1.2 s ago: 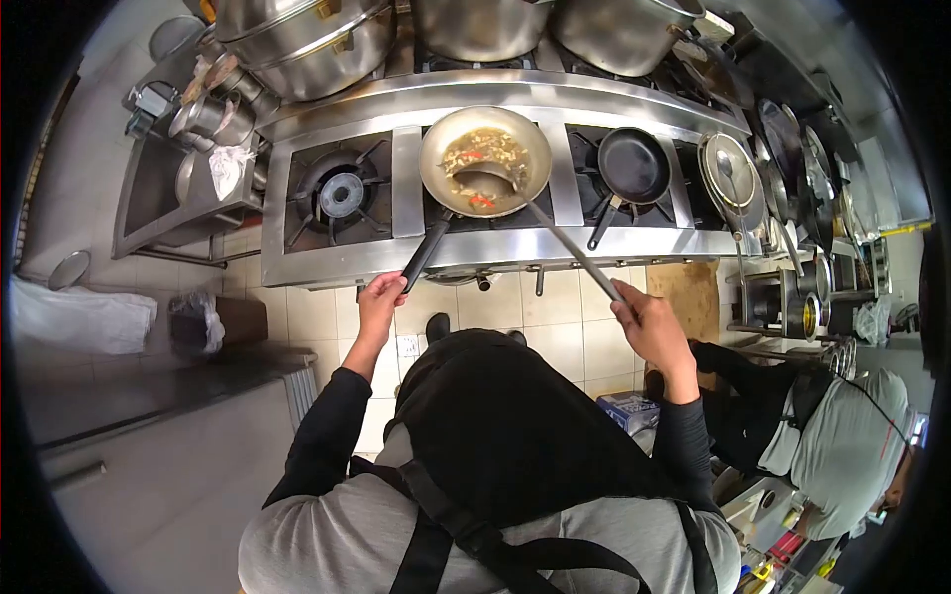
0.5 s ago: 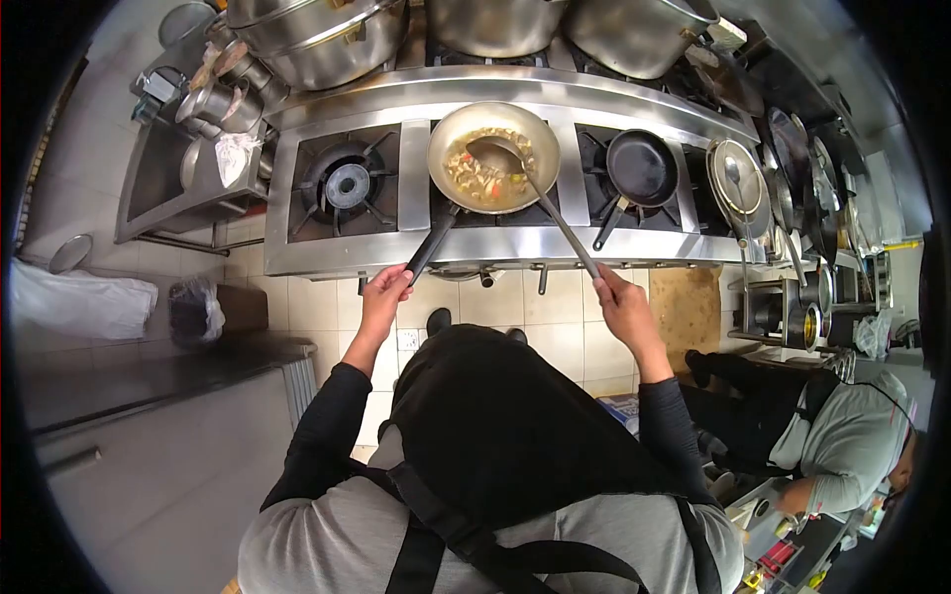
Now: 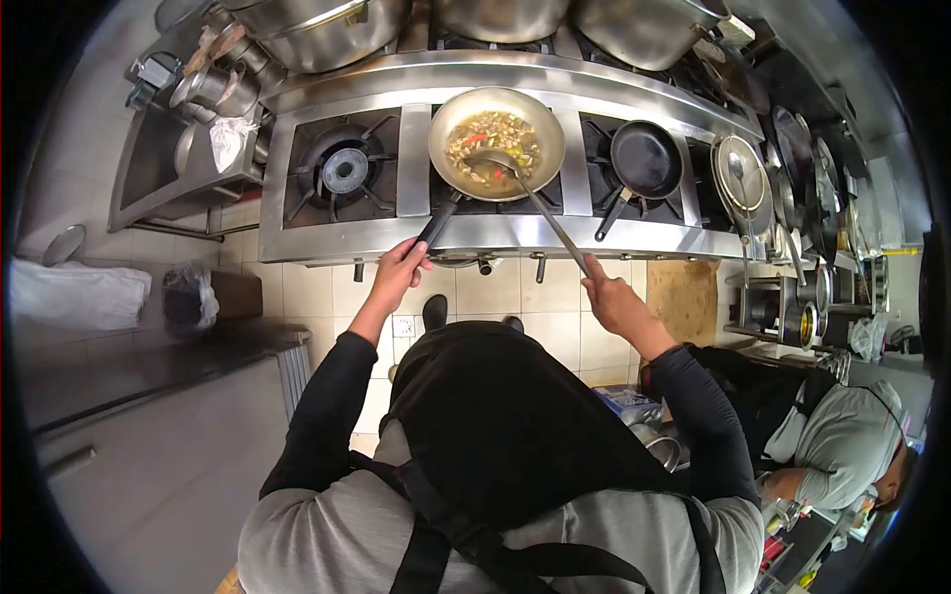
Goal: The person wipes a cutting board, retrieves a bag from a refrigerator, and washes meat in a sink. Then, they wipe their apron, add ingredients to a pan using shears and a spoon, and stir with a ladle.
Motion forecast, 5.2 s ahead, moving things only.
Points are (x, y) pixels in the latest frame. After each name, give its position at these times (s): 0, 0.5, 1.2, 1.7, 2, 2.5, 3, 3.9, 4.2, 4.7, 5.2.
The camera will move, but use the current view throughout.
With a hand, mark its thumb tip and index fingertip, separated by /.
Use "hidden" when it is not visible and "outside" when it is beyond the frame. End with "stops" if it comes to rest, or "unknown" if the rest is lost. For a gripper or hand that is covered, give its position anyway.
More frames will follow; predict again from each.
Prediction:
long metal ladle: (553, 221) (538, 221) (555, 215) (550, 219) (561, 213) (551, 197) (532, 224) (533, 235) (528, 224) (543, 223) (529, 224)
left hand: (423, 246)/(427, 246) (426, 244)/(431, 243) (426, 242)/(429, 242) (429, 245)/(433, 242) (431, 245)/(435, 241) (430, 246)/(436, 247) (430, 242)/(436, 247) (436, 243)/(442, 245) stops
right hand: (589, 285)/(592, 257) (558, 262)/(562, 273) (596, 273)/(603, 258) (584, 271)/(596, 259) (589, 257)/(600, 254) (574, 247)/(579, 255) (563, 276)/(560, 269) (555, 281)/(560, 273) (550, 272)/(553, 279) (567, 270)/(572, 269) (553, 270)/(556, 274)

